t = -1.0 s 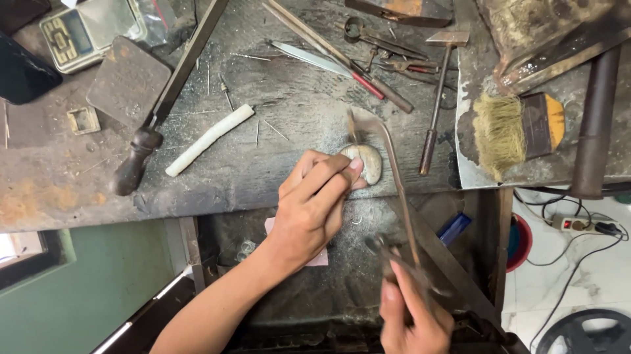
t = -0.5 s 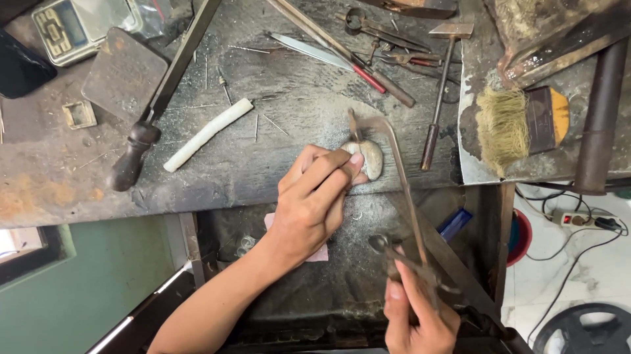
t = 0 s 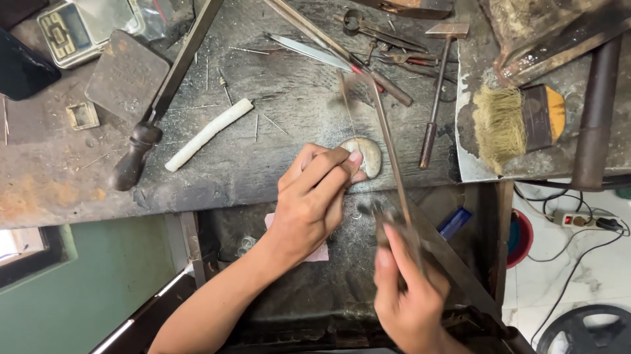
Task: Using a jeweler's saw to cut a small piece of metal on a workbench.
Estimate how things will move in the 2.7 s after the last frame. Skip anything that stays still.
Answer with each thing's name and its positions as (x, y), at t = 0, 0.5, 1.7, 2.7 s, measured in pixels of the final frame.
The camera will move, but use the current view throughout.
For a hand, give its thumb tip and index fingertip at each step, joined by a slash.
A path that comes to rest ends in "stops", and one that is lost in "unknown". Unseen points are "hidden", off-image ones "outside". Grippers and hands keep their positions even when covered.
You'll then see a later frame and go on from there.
jeweler's saw with metal frame: (398, 179) (397, 172) (397, 171) (406, 204)
right hand: (385, 259)/(388, 236) (382, 249)/(384, 225) (384, 251)/(386, 225) (396, 273)/(397, 252)

